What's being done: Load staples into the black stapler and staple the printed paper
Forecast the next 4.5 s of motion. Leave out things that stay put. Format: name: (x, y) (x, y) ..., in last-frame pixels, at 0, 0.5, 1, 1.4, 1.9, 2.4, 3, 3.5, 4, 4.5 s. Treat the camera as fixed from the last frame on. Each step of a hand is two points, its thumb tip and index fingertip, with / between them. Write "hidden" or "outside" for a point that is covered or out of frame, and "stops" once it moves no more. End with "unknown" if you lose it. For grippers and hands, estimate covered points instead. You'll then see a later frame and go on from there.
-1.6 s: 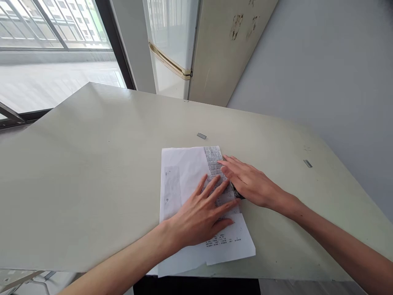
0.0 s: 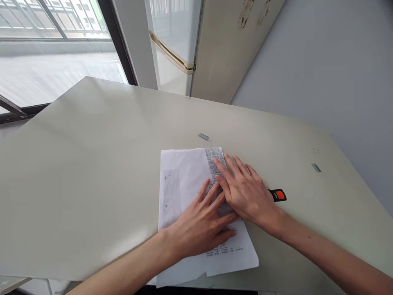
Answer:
black stapler with orange button: (263, 197) (264, 204) (267, 179) (266, 171) (268, 170) (292, 154) (323, 145) (243, 158) (236, 165) (233, 165)
printed white paper sheets: (201, 213) (197, 209) (185, 206) (187, 202) (185, 196) (224, 196) (306, 199) stops
left hand: (235, 233)/(239, 215) (233, 234)/(245, 214) (218, 222)/(233, 209) (189, 203)/(202, 176) (183, 192)/(199, 171) (229, 194)/(245, 174) (311, 185)/(319, 184) (197, 138)/(198, 142) (198, 139)/(200, 142) (193, 136)/(197, 140)
right hand: (219, 178)/(214, 160) (261, 188)/(242, 175) (268, 184)/(260, 174) (266, 177)/(264, 169) (267, 175)/(263, 167) (290, 160)/(287, 155) (320, 152)/(316, 144) (243, 164)/(241, 155) (257, 155)/(243, 155) (254, 157)/(240, 159)

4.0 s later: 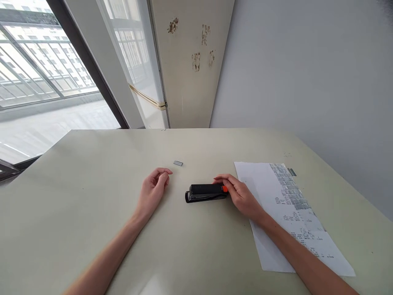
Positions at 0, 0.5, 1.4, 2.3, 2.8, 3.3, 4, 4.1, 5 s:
black stapler with orange button: (207, 193) (206, 193) (187, 202) (195, 171) (176, 152) (177, 146) stops
printed white paper sheets: (285, 214) (285, 214) (285, 214) (285, 214) (285, 214) (285, 214) (285, 214) (285, 214) (275, 213)
long silver staple strip: hidden hidden hidden hidden (162, 189) (176, 190) (304, 177) stops
left hand: (168, 174)/(171, 177) (162, 173)/(168, 175) (160, 179)/(168, 173) (173, 185)/(175, 172) (156, 176)/(165, 174) (164, 176)/(179, 174) (177, 178)/(182, 177) (178, 178)/(182, 177) (186, 180)/(190, 184)
right hand: (224, 179)/(215, 181) (223, 182)/(214, 184) (199, 209)/(187, 214) (197, 176)/(200, 168) (176, 154)/(182, 148) (174, 193)/(175, 193) (306, 186)/(307, 181) (304, 199)/(304, 188) (294, 224)/(298, 199)

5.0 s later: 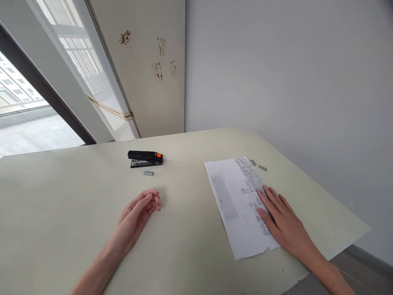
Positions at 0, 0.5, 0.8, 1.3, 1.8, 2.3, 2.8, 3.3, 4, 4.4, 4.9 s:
black stapler with orange button: (146, 159) (146, 159) (146, 159) (146, 159) (162, 160) (200, 190) (202, 197) (202, 196) (205, 197) stops
printed white paper sheets: (243, 206) (194, 237) (162, 256) (148, 260) (137, 268) (136, 267) (137, 261) stops
left hand: (152, 193)/(159, 196) (157, 199)/(165, 202) (176, 228)/(180, 204) (164, 222)/(169, 204) (159, 227)/(161, 201) (156, 215)/(155, 191) (155, 206)/(155, 187) (150, 175)/(149, 174) (190, 204)/(188, 204) (180, 209)/(180, 204) (161, 196)/(161, 190)
right hand: (259, 212)/(259, 189) (214, 249)/(216, 216) (193, 275)/(195, 227) (169, 180)/(169, 162) (167, 163)/(169, 157) (209, 190)/(207, 184) (212, 195)/(209, 190) (215, 182)/(211, 190) (210, 200)/(210, 191) stops

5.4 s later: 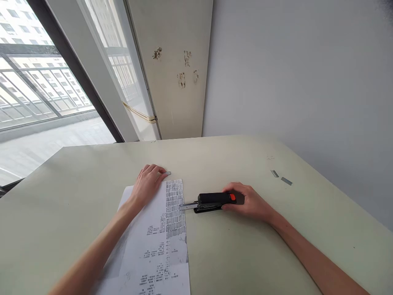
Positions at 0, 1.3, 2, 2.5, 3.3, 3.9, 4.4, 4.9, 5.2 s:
black stapler with orange button: (216, 201) (216, 201) (216, 202) (217, 202) (217, 203) (217, 205) (218, 207) (217, 215) (219, 222)
printed white paper sheets: (149, 247) (149, 247) (149, 247) (149, 247) (149, 247) (149, 247) (149, 247) (148, 272) (146, 271)
small silver piece of staple strip: hidden hidden (167, 208) (188, 207) (188, 212) hidden hidden hidden hidden
left hand: (167, 172)/(165, 176) (167, 185)/(167, 182) (162, 208)/(162, 208) (185, 210)/(187, 207) (184, 216)/(185, 214) (205, 210)/(195, 204) (188, 242)/(187, 226) outside outside
right hand: (222, 206)/(224, 198) (222, 206)/(223, 198) (223, 206)/(225, 199) (223, 207)/(224, 198) (223, 207)/(222, 198) (224, 207)/(222, 200) (224, 209)/(223, 203) (224, 219)/(222, 210) (226, 228)/(225, 216)

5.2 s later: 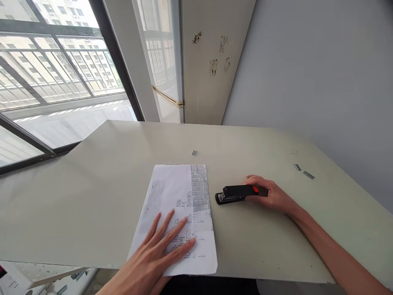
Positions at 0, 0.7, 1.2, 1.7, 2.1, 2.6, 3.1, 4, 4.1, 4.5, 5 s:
black stapler with orange button: (238, 193) (240, 202) (228, 202) (226, 204) (226, 204) (226, 203) stops
printed white paper sheets: (177, 216) (185, 213) (187, 215) (187, 215) (188, 213) (188, 214) (188, 213) (189, 214) (189, 214) (189, 213) hidden
left hand: (162, 265)/(194, 244) (198, 278)/(208, 222) (211, 246)/(225, 213) (212, 243)/(225, 214) (213, 242)/(226, 213) stops
right hand: (245, 198)/(244, 191) (249, 204)/(242, 187) (221, 184)/(214, 176) (218, 184)/(213, 179) (219, 184)/(213, 181) (218, 183)/(212, 181) (216, 181)/(211, 181) stops

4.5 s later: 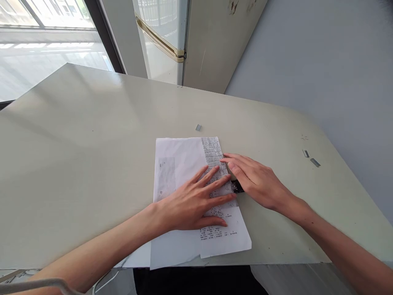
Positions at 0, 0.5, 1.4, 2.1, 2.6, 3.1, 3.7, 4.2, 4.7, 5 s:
black stapler with orange button: (238, 187) (237, 187) (237, 187) (240, 186) (238, 186) (236, 187) (254, 181) (254, 180) (241, 185) (238, 185)
right hand: (232, 164)/(220, 163) (232, 164)/(218, 163) (232, 164)/(219, 162) (234, 162)/(221, 161) (233, 163)/(221, 162) (231, 165)/(220, 161) (227, 167)/(217, 156) (227, 167)/(218, 155) (236, 162)/(223, 156) (234, 163)/(221, 157)

